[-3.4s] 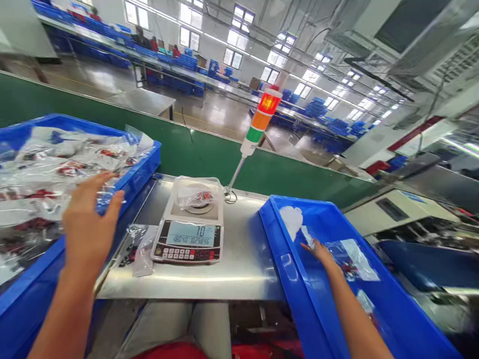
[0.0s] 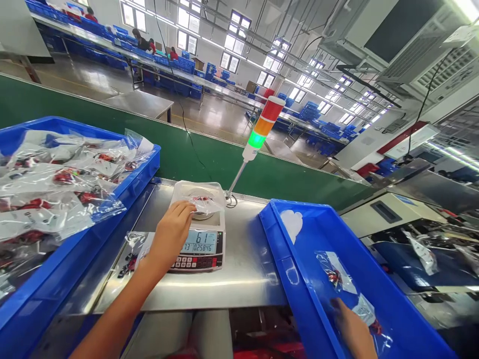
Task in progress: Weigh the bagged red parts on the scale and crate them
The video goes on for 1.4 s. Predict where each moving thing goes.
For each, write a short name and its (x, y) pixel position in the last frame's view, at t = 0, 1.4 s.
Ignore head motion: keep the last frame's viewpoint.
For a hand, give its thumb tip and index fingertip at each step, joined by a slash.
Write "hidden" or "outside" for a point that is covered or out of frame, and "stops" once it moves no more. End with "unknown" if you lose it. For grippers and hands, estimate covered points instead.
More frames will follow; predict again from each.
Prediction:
left hand: (191, 212)/(198, 211) (180, 210)/(184, 206)
right hand: (340, 312)/(330, 304) (311, 268)/(311, 262)

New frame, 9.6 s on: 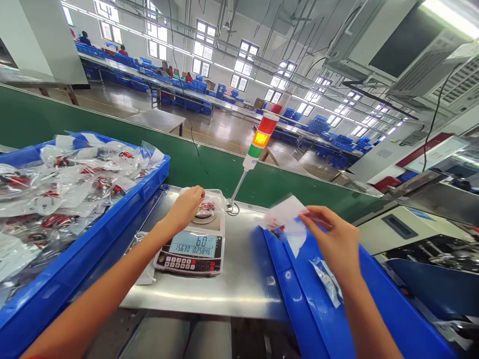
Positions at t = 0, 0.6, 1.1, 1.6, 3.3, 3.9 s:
clear bag of red parts: (205, 208) (188, 187) (197, 205) (284, 283) hidden hidden
clear bag of red parts: (284, 220) (227, 174) (215, 192) (202, 209) hidden hidden
clear bag of red parts: hidden hidden hidden hidden (328, 281) (329, 267)
left hand: (201, 200)/(204, 205) (175, 177)/(175, 182) (178, 196)/(172, 200) (200, 276)/(199, 283) (134, 195)/(136, 192) (206, 218)/(209, 214)
right hand: (303, 216)/(303, 215) (240, 165)/(239, 164) (221, 213)/(206, 213) (287, 283)/(287, 294) unknown

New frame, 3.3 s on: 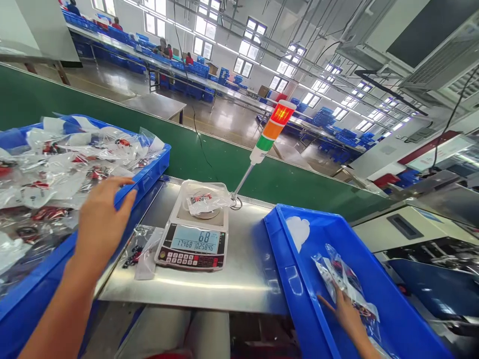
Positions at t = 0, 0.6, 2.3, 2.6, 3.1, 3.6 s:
clear bag of red parts: (346, 289) (347, 274) (215, 199) (220, 198) (79, 149) hidden
clear bag of red parts: hidden hidden (348, 281) (329, 245) (202, 199) (207, 202)
left hand: (132, 188)/(134, 184) (210, 213)/(213, 209) (212, 207)/(215, 206) (214, 199)/(218, 202) (64, 125)/(59, 135) (189, 214)/(192, 212)

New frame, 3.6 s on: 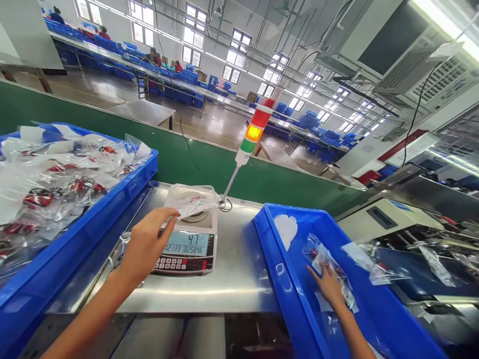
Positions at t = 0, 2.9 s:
left hand: (174, 216)/(178, 215) (193, 209)/(198, 206)
right hand: (312, 262)/(317, 262) (359, 287)/(354, 287)

